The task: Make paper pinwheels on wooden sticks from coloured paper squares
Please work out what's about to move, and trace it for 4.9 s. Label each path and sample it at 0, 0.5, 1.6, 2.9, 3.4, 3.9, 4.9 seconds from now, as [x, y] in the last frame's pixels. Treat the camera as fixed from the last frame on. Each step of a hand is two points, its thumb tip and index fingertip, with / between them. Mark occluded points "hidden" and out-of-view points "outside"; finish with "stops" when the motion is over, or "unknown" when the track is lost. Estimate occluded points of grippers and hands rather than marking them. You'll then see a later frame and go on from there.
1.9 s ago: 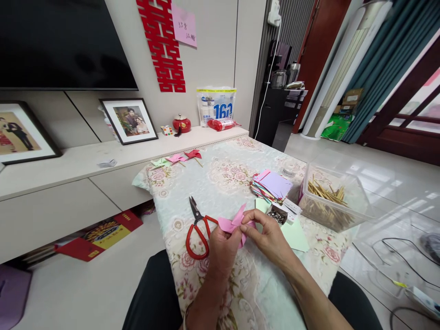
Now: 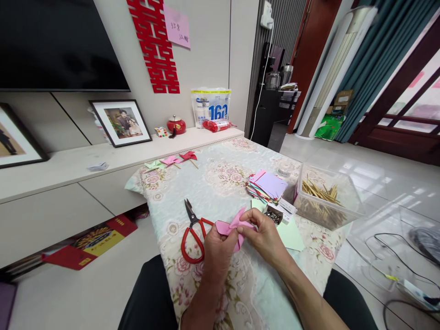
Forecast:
pink paper pinwheel: [233, 226] [233, 227] [234, 227] [234, 225] [239, 229] [241, 229] [242, 231]
left hand: [239, 228]/[234, 227] [239, 228]/[235, 229] [241, 227]/[236, 230] [241, 227]/[238, 221] [248, 231]/[244, 223] [246, 230]/[244, 224] [242, 229]/[243, 224]
right hand: [239, 226]/[241, 223] [238, 226]/[241, 224] [240, 226]/[242, 224] [241, 222]/[240, 216] [241, 229]/[249, 233] [243, 228]/[252, 234] [307, 193]/[314, 195]

